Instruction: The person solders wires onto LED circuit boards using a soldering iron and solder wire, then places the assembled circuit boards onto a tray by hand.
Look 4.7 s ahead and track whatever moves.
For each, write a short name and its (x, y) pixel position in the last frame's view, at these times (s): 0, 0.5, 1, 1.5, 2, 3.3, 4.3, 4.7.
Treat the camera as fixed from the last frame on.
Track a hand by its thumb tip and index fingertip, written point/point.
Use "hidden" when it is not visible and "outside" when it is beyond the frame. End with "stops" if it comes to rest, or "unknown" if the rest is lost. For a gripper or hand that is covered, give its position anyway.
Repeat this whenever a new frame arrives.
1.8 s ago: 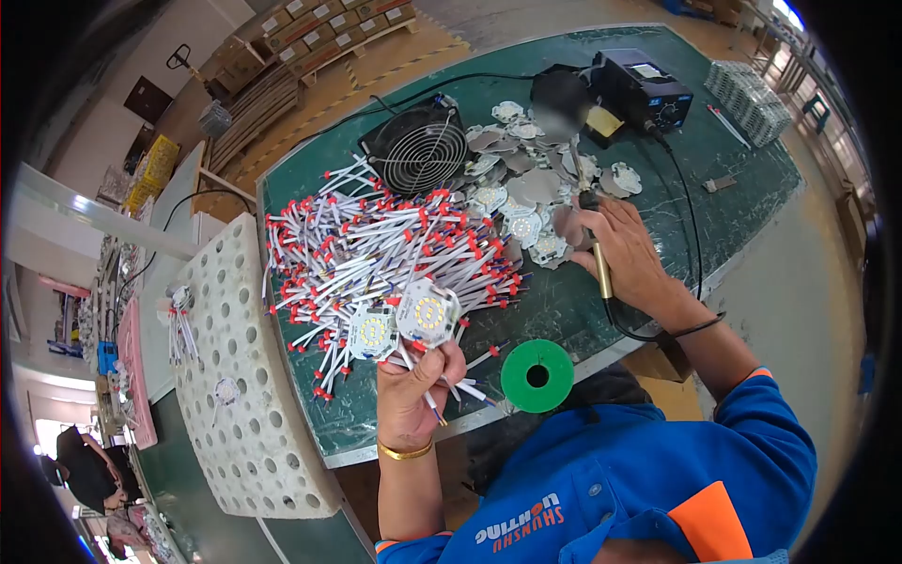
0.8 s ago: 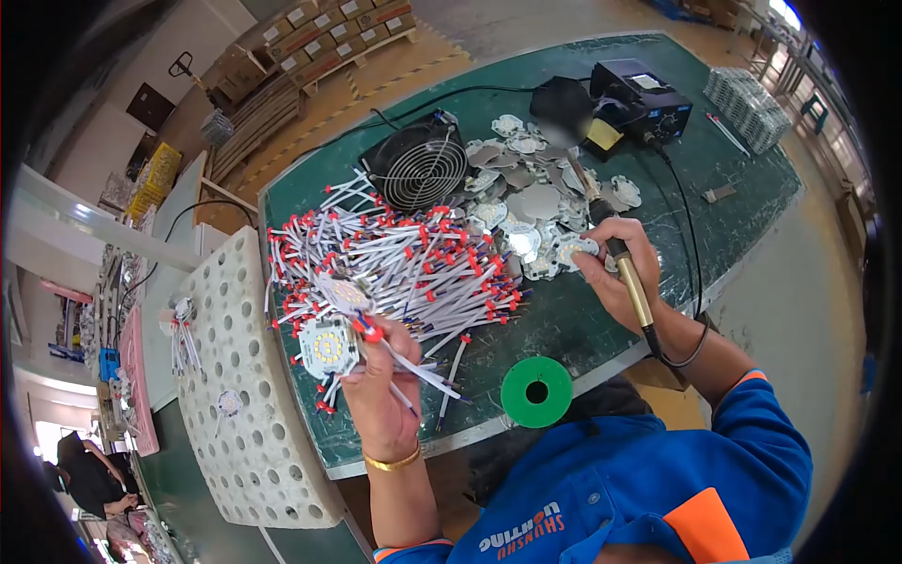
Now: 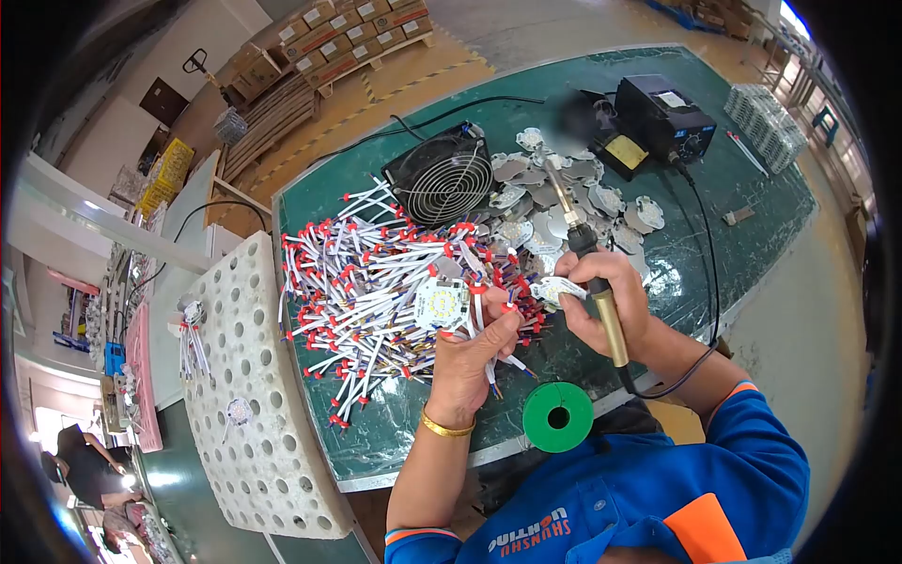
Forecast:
soldering iron with gold handle: (596, 282) (606, 287) (581, 320) (600, 292) (600, 288) (651, 435) (642, 431) (634, 434)
bunch of wired LED boards: (454, 303) (464, 306) (471, 306) (480, 323) (486, 324) (479, 406) stops
white LED circuit board: (560, 290) (562, 295) (548, 315) (561, 301) (562, 302) (560, 355) stops
left hand: (508, 314)/(502, 295) (519, 320)/(521, 305) (524, 318)/(524, 310) (537, 323)/(521, 307) (541, 330)/(522, 310) (539, 389)/(507, 371) (539, 388)/(516, 378) (532, 385)/(509, 375)
right hand: (567, 292)/(579, 269) (568, 300)/(583, 273) (565, 319)/(566, 314) (565, 301)/(584, 277) (563, 306)/(579, 275) (650, 468)/(643, 451) (636, 463)/(632, 448) (626, 438)/(617, 444)

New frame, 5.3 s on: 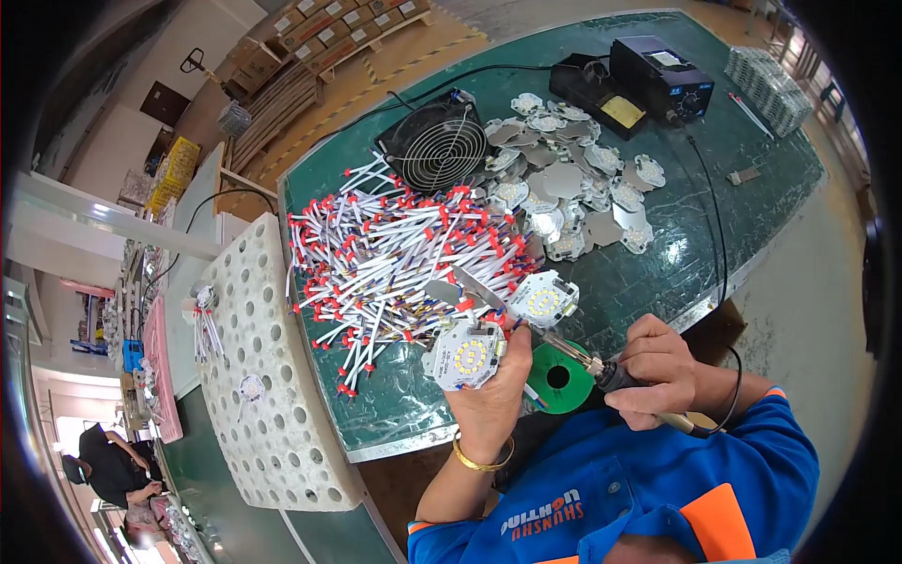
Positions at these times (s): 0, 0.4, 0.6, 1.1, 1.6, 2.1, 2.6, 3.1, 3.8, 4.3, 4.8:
soldering iron with gold handle: (629, 385) (627, 382) (618, 385) (640, 312) (587, 299) (585, 310) (650, 374) (638, 381) (628, 374) (604, 320) (595, 321)
bunch of wired LED boards: (467, 350) (464, 350) (460, 344) (463, 324) (459, 312) (463, 311) (466, 329) (470, 325) (466, 317) stops
white LED circuit board: (543, 299) (539, 293) (534, 288) (544, 294) (547, 307) (539, 311) (552, 334) (557, 333) (550, 322) (555, 328) (551, 334)
left hand: (523, 330)/(503, 319) (519, 328)/(498, 319) (515, 323)/(494, 314) (521, 322)/(501, 305) (512, 323)/(516, 302) (516, 319)/(511, 300) (523, 345)/(517, 320) (529, 345)/(525, 321) (522, 332)/(518, 314) (527, 336)/(526, 317) (517, 333)/(505, 296)
right hand: (620, 391)/(612, 398) (618, 392)/(609, 395) (608, 391)/(598, 393) (607, 341)/(621, 314) (566, 305)/(572, 296) (555, 311)/(564, 300) (643, 409)/(643, 383) (634, 390)/(622, 398) (627, 377)/(610, 387) (574, 345)/(579, 326) (567, 331)/(573, 320)

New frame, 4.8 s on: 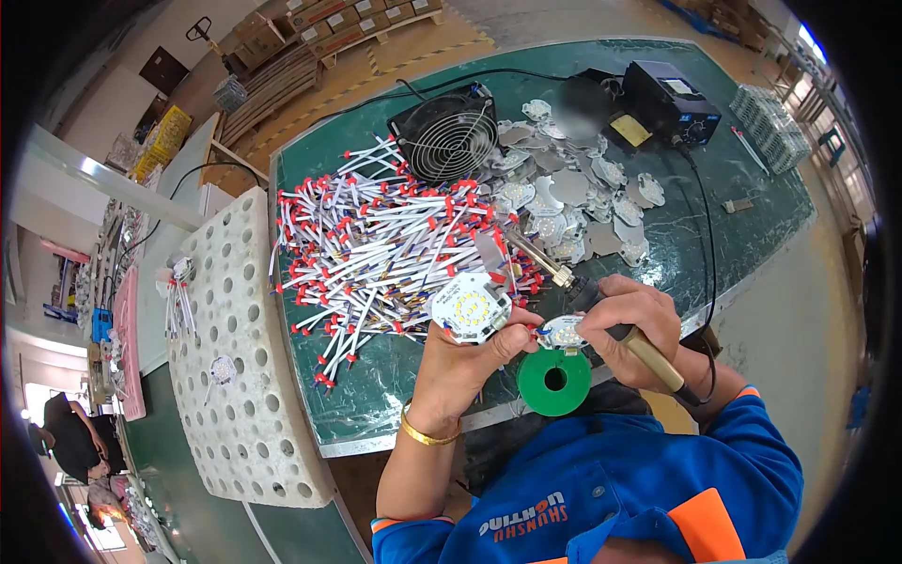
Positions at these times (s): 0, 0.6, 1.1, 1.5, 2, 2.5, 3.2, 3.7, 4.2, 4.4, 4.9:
soldering iron with gold handle: (609, 321) (620, 262) (618, 291) (639, 271) (616, 274) (636, 249) (660, 240) (578, 262) (589, 248) (586, 249) (568, 289)
bunch of wired LED boards: (469, 305) (444, 282) (434, 298) (494, 265) (388, 274) (411, 272) (428, 285) (442, 280) (450, 275) stops
white LED circuit board: (562, 333) (469, 275) hidden hidden hidden hidden hidden hidden hidden hidden hidden
white LED circuit board: hidden hidden hidden hidden hidden (611, 253) (617, 247) (523, 286) (527, 254) (525, 256) (517, 291)
left hand: (528, 329)/(514, 292) (427, 301)/(465, 314) (483, 312)/(476, 304) (508, 299)/(498, 288) (428, 289)/(434, 261) (443, 279)/(459, 268) (454, 285)/(480, 275) (489, 292)/(489, 276) (499, 300)/(501, 284) stops
right hand: (578, 331)/(591, 318) (602, 258)/(606, 244) (614, 290)/(613, 270) (619, 281)/(632, 248) (609, 268)/(605, 254) (614, 256)/(625, 232) (628, 234)/(648, 216) (540, 278)/(557, 249) (542, 269)/(569, 226) (540, 268)/(564, 229) (548, 306)/(546, 284)

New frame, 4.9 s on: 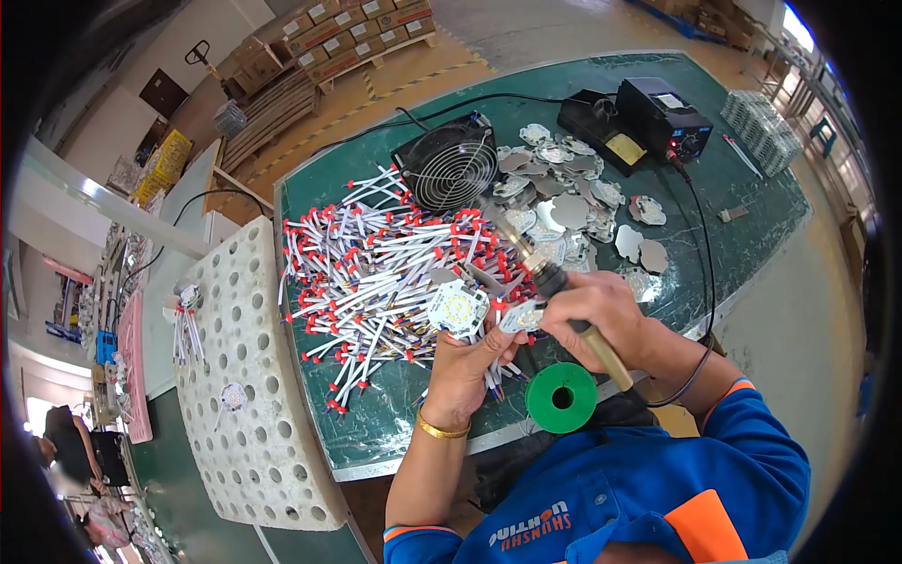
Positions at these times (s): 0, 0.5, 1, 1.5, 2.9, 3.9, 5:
soldering iron with gold handle: (571, 313) (601, 297) (596, 297) (581, 296) (641, 408) (634, 400) (604, 328)
bunch of wired LED boards: (459, 309) (459, 321) (458, 319) (460, 320) (484, 345) (483, 339) (470, 337)
white LED circuit board: (523, 317) (549, 293) (543, 292) (523, 296) (554, 333) (549, 325) (555, 325)
left hand: (510, 328)/(512, 313) (524, 330)/(505, 311) (522, 328)/(499, 304) (522, 329)/(498, 295) (543, 365)/(520, 328) (538, 352)/(523, 336) (517, 347)/(516, 331)
right hand: (552, 330)/(550, 311) (564, 306)/(582, 278) (560, 307)/(582, 277) (552, 306)/(567, 281) (637, 417)/(626, 424) (628, 408)/(618, 413) (576, 328)/(589, 322)

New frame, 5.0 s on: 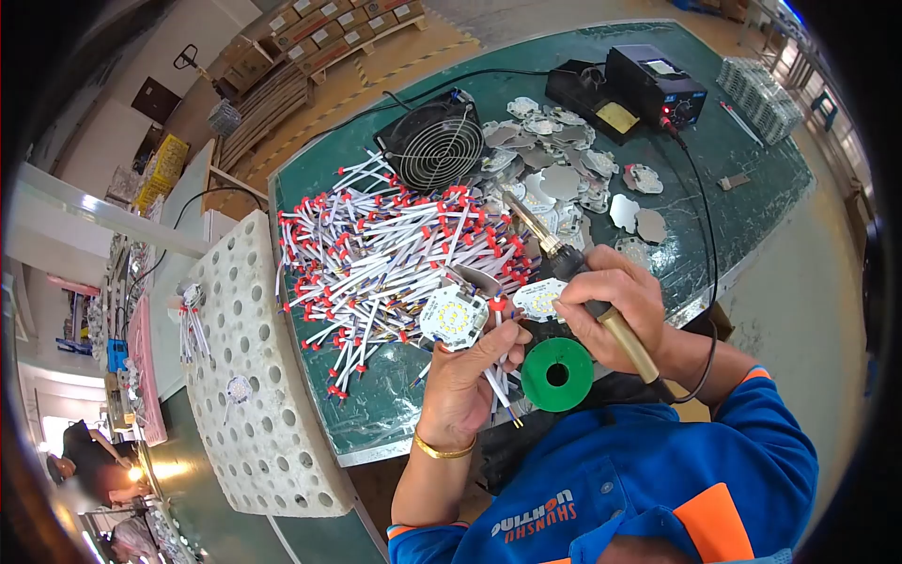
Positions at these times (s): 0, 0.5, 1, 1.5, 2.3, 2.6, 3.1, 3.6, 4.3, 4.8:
soldering iron with gold handle: (592, 300) (602, 324) (648, 344) (644, 385) (637, 371) (646, 366) (605, 313) (589, 313) (664, 247) (670, 239)
bunch of wired LED boards: (455, 314) (467, 313) (482, 317) (485, 332) (482, 325) (478, 321) (469, 317) (488, 313) (400, 319) (276, 406)
white LED circuit board: (541, 299) (550, 317) (565, 327) (569, 336) (565, 328) (557, 333) (558, 318) (553, 341) hidden hidden
left hand: (503, 324)/(503, 307) (524, 334)/(523, 320) (537, 341)/(530, 318) (541, 349)/(529, 328) (539, 344)/(526, 322) (535, 342)/(526, 322) (531, 334)/(521, 310) (533, 339)/(535, 323) (423, 333)/(447, 321) (313, 391)/(309, 378)
right hand: (564, 301)/(574, 294) (564, 328)/(587, 320) (630, 396)/(631, 359) (637, 395)/(629, 403) (636, 381)/(622, 389) (643, 376)/(634, 381) (576, 317)/(585, 304) (564, 336)/(572, 315) (653, 245)/(654, 211) (667, 226)/(663, 212)

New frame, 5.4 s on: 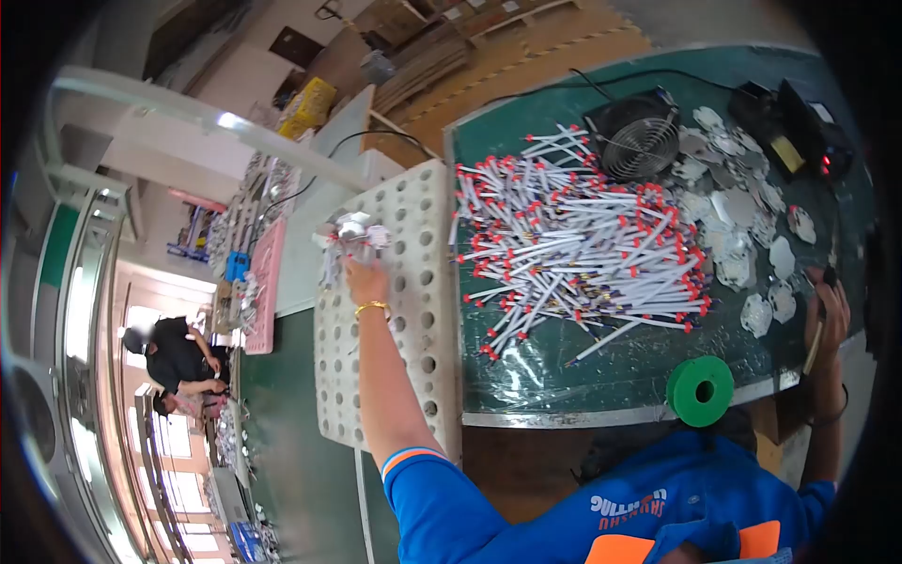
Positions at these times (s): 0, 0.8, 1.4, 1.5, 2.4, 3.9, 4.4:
soldering iron with gold handle: (825, 307) (829, 322) (812, 304) (802, 296) (775, 274) (768, 303) (779, 309)
bunch of wired LED boards: (358, 237) (394, 241) stops
white LED circuit board: hidden (813, 292) (780, 294) (765, 294) (732, 270) (732, 295) (712, 294)
white wire with red plug: hidden hidden (701, 295) (708, 301) (700, 308) (691, 314) (687, 316)
left hand: (377, 259)/(343, 257) (607, 252)/(604, 211) (716, 293)/(715, 268) (723, 309)/(723, 287) (708, 302)/(718, 297) (709, 318)/(713, 306) (701, 320)/(706, 310)
right hand: (824, 296)/(824, 288) (816, 300)/(828, 299) (784, 304)/(807, 286) (772, 305)/(793, 279) (742, 286)/(764, 257) (740, 309)/(761, 280) (743, 311)/(769, 290)

